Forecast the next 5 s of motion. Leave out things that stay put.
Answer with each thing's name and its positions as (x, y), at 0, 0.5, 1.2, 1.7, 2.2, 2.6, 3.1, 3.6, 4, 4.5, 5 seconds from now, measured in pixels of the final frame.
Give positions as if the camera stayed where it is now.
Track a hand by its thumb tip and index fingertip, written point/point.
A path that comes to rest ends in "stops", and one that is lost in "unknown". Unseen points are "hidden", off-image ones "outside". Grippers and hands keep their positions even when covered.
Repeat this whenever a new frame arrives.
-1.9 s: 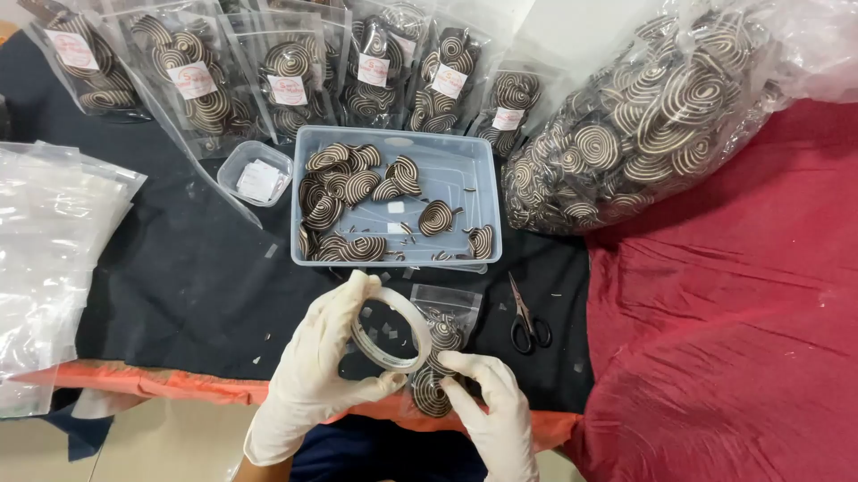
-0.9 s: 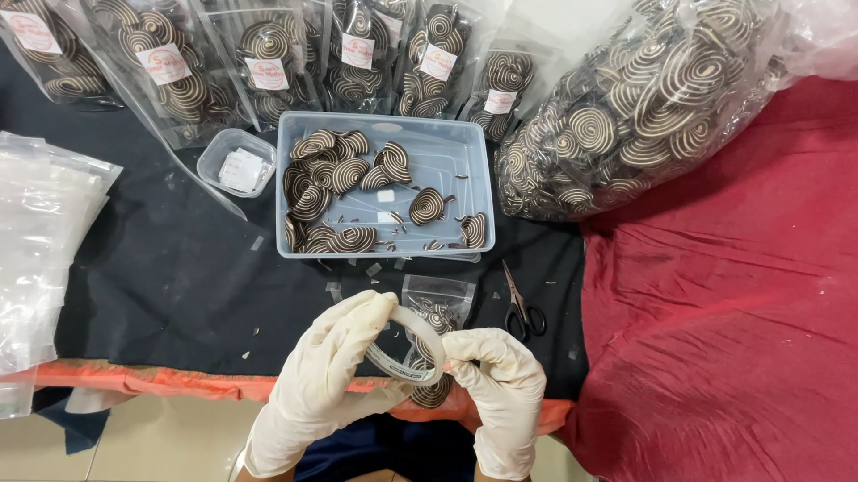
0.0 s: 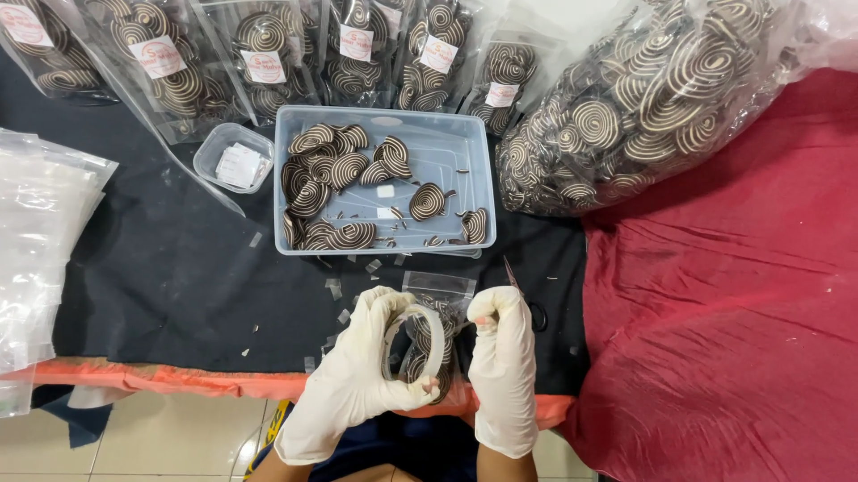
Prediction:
roll of clear tape: (414, 347) (429, 369) (433, 394) (418, 401) (405, 373) (376, 380) (372, 394) (386, 391) (378, 381) (363, 377) (317, 370)
black-handled scissors: (521, 299) (521, 299) hidden hidden (518, 306) (538, 331) (469, 383) (466, 371) (458, 369) (455, 368) (503, 343)
left hand: (439, 383)/(413, 301) (442, 407)/(445, 329) (448, 399)/(460, 298) (418, 392)/(462, 304) (408, 369)/(449, 277) (400, 390)/(436, 268) (392, 404)/(454, 289) (419, 403)/(466, 300) (408, 385)/(461, 302) (380, 382)/(450, 293) (345, 371)/(382, 286)
right hand: (489, 309)/(477, 324) (503, 298)/(490, 309) (481, 288)/(478, 293) (504, 288)/(512, 277) (520, 332)/(531, 316) (522, 358)/(519, 332) (484, 408)/(455, 396) (431, 386)/(423, 376) (445, 383)/(450, 385) (448, 397)/(451, 386) (510, 361)/(507, 383)

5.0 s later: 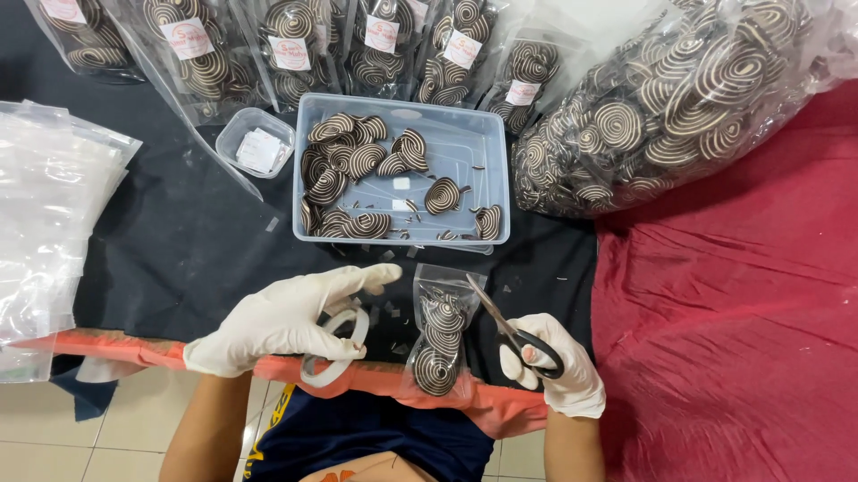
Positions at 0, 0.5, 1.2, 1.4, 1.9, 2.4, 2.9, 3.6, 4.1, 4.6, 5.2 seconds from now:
roll of clear tape: (334, 348) (348, 298) stops
black-handled scissors: (515, 335) (514, 345) (486, 398) (485, 400) (477, 401) (480, 397) (438, 385) (533, 309) hidden hidden hidden
left hand: (360, 352)/(399, 272) (382, 289)/(380, 245) (404, 314)/(418, 269) (406, 315)/(415, 268) (415, 309)/(413, 264) (421, 302)/(405, 263) (425, 287)/(399, 243) (334, 272)/(303, 283) (247, 299)/(199, 337) (223, 335)/(180, 359) (228, 333)/(191, 343)
right hand: (523, 350)/(517, 374) (516, 371)/(513, 380) (484, 438)/(502, 426) (483, 437)/(502, 430) (468, 432)/(483, 426) (499, 403)/(480, 420) (432, 428)/(432, 392) (535, 332)/(548, 315) (496, 271)/(501, 264) (270, 137)/(242, 141) (246, 130)/(239, 121)

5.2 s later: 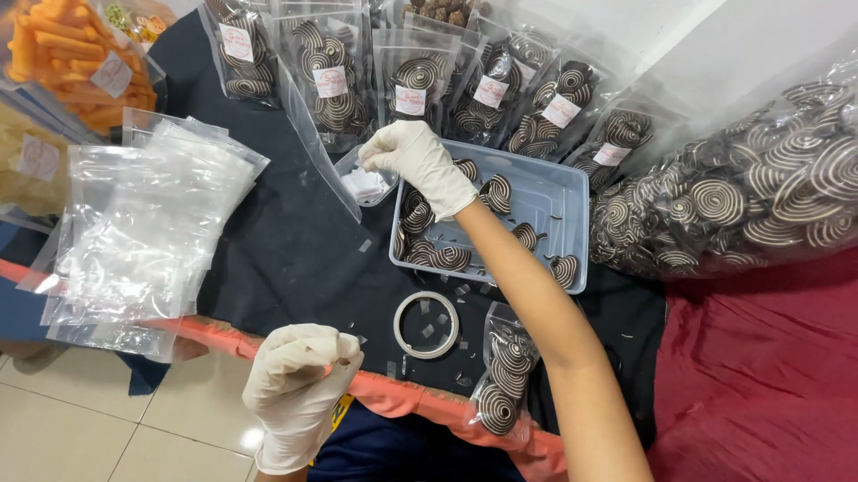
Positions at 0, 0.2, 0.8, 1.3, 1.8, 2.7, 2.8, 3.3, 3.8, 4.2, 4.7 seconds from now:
white paper label with red print: hidden (386, 148) (539, 364) (532, 374) stops
left hand: (360, 350)/(338, 355) (370, 357)/(349, 360) (460, 386)/(448, 384) (497, 398)/(484, 395) (521, 401)/(495, 402) (533, 384)/(513, 378) (531, 381)/(511, 371) (489, 350)/(489, 329) (529, 389)/(541, 362) (530, 388)/(537, 361) (520, 380)/(517, 350)
right hand: (366, 166)/(362, 159) (391, 146)/(378, 143) (545, 359)/(540, 349) (543, 372)/(539, 359) (585, 365)/(581, 344) (526, 397)/(531, 374) (541, 395)/(541, 376) (569, 404)/(567, 381) (568, 415)/(561, 397) (563, 417)/(556, 400) (550, 393)/(547, 373)

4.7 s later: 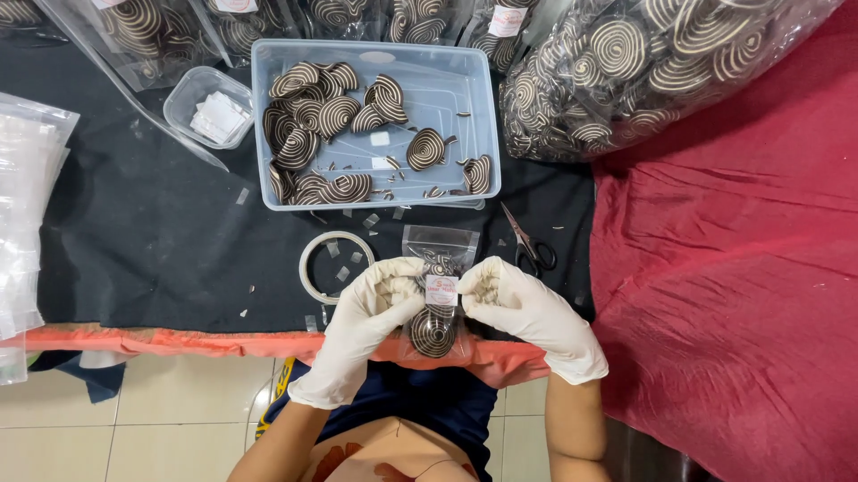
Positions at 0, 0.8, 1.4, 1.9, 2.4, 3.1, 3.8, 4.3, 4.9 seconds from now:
left hand: (426, 301)/(422, 270) (428, 301)/(399, 261) (416, 286)/(423, 266) (427, 290)/(417, 270) (424, 287)/(416, 266) (461, 340)/(442, 285) (444, 340)/(442, 286) (452, 346)/(452, 287) (419, 283)/(408, 247)
right hand: (462, 306)/(458, 286) (451, 290)/(460, 273) (446, 302)/(453, 284) (463, 287)/(473, 273) (460, 287)/(474, 274) (463, 283)/(476, 282) (450, 286)/(471, 282) (484, 276)/(491, 275) (455, 294)/(463, 273)

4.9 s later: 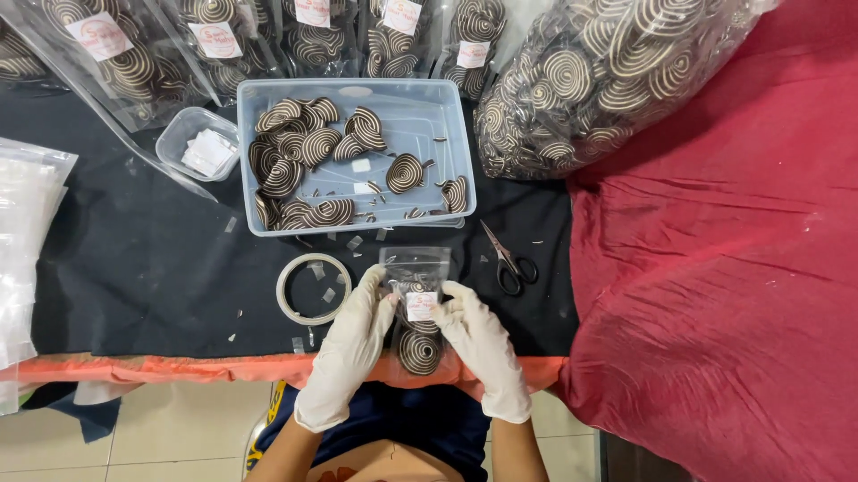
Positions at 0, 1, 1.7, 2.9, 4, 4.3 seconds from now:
small pouch of spiral crackers: (418, 313) (448, 279) (415, 190) (373, 127) (320, 28) (320, 28)
white paper label with red print: (422, 307) (446, 287) (423, 205) hidden (319, 42) (319, 42)
left hand: (400, 298)/(389, 265) (415, 305)/(431, 256) (381, 210)/(368, 197) (292, 271)/(257, 204) (264, 310)/(258, 280) (242, 283)/(233, 255)
right hand: (434, 307)/(443, 288) (439, 303)/(463, 251) (399, 220)/(428, 171) (346, 159)/(358, 102) (343, 72)/(366, 8) (368, 188)/(356, 174)

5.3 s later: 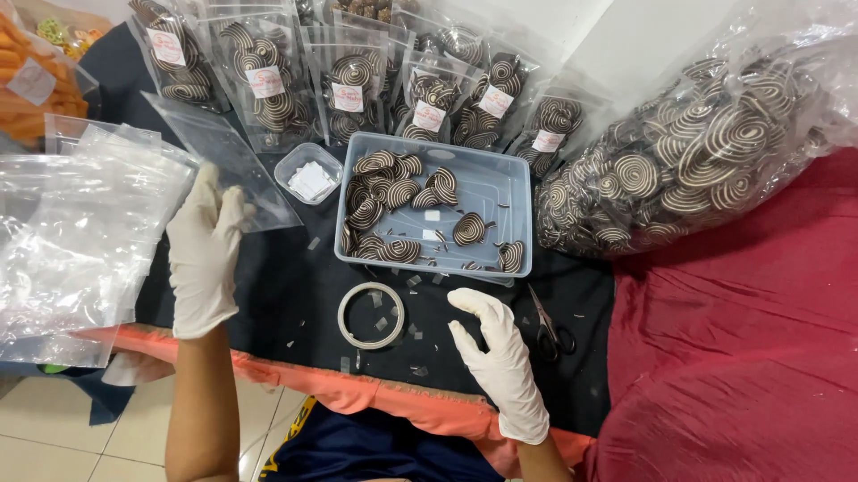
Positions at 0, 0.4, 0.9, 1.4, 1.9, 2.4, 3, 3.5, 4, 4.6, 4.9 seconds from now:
large empty clear zip pouch: (228, 163) (231, 188) stops
small empty clear zip pouch: hidden hidden (85, 194) (387, 310) (421, 366) (449, 355) (454, 361) (464, 362) (456, 366) (438, 336) (436, 315)
left hand: (231, 188)/(233, 180) (170, 189)/(2, 160) (156, 204)/(14, 142) (403, 393)/(408, 255) (428, 359)/(473, 300) (476, 350)/(504, 279) (489, 381)/(526, 306) (489, 419)/(521, 301) (483, 414)/(513, 304) (484, 439)/(521, 325) (489, 405)/(522, 311)
right hand: (456, 324)/(454, 297) (452, 339)/(446, 315) (443, 342)/(436, 320) (424, 357)/(440, 306) (438, 358)/(467, 305) (458, 348)/(490, 293) (465, 361)/(494, 326) (475, 367)/(506, 321) (460, 400)/(495, 350) (465, 412)/(446, 388) (472, 359)/(452, 330)

